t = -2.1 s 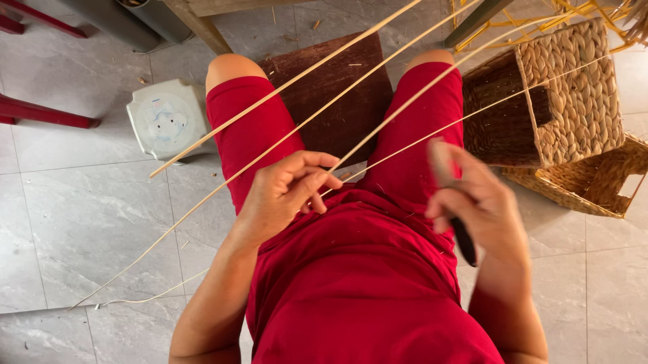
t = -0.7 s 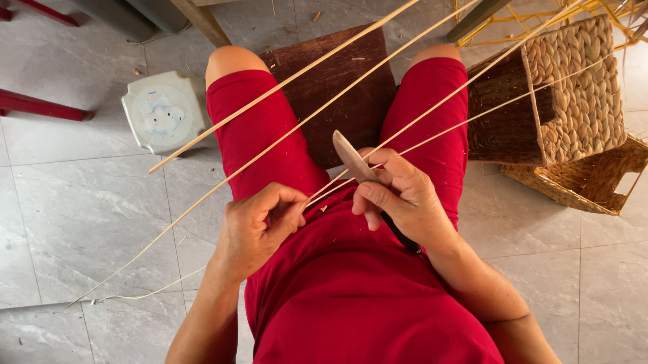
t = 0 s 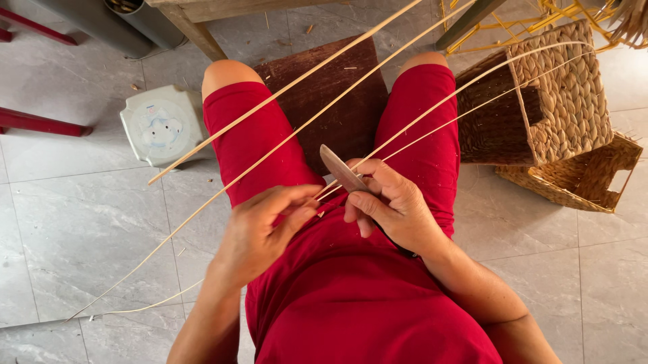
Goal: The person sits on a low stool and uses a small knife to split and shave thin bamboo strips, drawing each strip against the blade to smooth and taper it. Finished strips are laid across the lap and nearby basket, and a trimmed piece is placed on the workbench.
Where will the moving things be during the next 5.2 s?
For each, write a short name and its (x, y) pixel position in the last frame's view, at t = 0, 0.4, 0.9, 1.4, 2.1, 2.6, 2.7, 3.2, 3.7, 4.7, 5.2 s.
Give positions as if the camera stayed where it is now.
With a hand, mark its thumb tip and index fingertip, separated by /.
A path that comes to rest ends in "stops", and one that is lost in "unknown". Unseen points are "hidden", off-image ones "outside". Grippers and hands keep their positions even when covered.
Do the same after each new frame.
small black-handled knife: (362, 192) (374, 181) (393, 176) (353, 197) (399, 173) (368, 193) (376, 193) (384, 187) (458, 163) (378, 213) (397, 195)
thin bamboo strip: (446, 99) (447, 101) (434, 120) (446, 100) (435, 109) (444, 96) (445, 88) (444, 89) (446, 86) (453, 96) (453, 90)
left hand: (311, 211)/(312, 189) (307, 199)/(311, 192) (271, 207)/(273, 200) (307, 200)/(313, 189) (277, 211)/(283, 206) (333, 176)/(341, 172) (333, 174)/(342, 170) (330, 178)/(339, 174) (321, 179)/(329, 174) (325, 184)/(327, 175) (318, 187)/(331, 188)
right hand: (355, 196)/(346, 170) (367, 183)/(362, 157) (384, 172)/(380, 147) (345, 200)/(337, 172) (391, 165)/(387, 137) (359, 193)/(350, 157) (368, 192)/(366, 147) (381, 183)/(375, 139) (457, 150)/(476, 102) (374, 219)/(355, 184) (386, 198)/(396, 140)

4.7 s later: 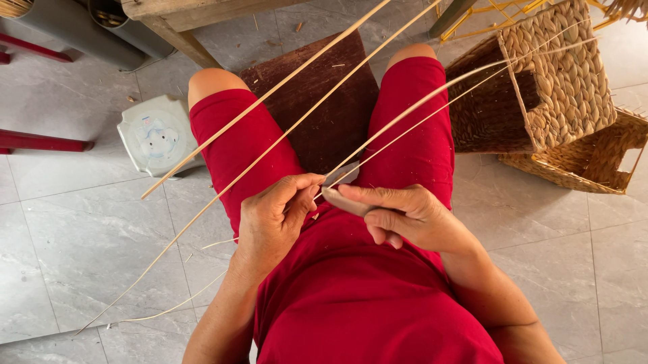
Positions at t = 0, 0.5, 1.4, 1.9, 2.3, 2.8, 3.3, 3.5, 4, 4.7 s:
small black-handled knife: (373, 212) (391, 192) (408, 185) (570, 145) (445, 137) (367, 131) (381, 152) (379, 153) (386, 154) (428, 191)
thin bamboo strip: (440, 89) (440, 83) (449, 105) (440, 163) (213, 16) outside outside outside outside outside
left hand: (316, 187)/(319, 177) (310, 190)/(324, 190) (310, 203)/(321, 199) (236, 227)/(245, 217) (154, 131)/(162, 126) outside unknown
right hand: (369, 218)/(347, 184) (381, 196)/(387, 137) (410, 174)/(399, 129) (589, 141)/(606, 102) unknown

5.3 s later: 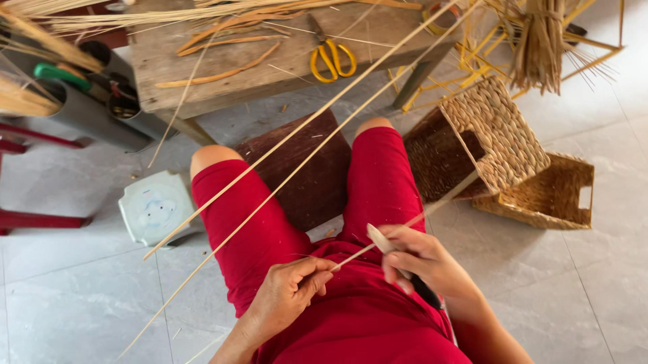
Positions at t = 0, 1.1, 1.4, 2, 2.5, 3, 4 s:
small black-handled knife: (399, 261) (364, 201) (483, 134) (385, 200) (352, 228) (415, 158) (354, 230)
thin bamboo strip: (405, 225) (366, 130) (379, 166) (373, 149) (349, 149) (352, 163) (348, 164)
left hand: (326, 275)/(334, 268) (315, 220)/(324, 214) (280, 260)/(288, 258) (301, 242)/(311, 234) (297, 242)/(305, 240) (278, 256)/(287, 254) (300, 240)/(306, 236)
right hand: (395, 257)/(379, 235) (357, 186)/(345, 166) (475, 106)/(473, 85) (371, 185)/(360, 170) (345, 209)/(329, 187) (409, 140)/(400, 128) (342, 221)/(328, 197)

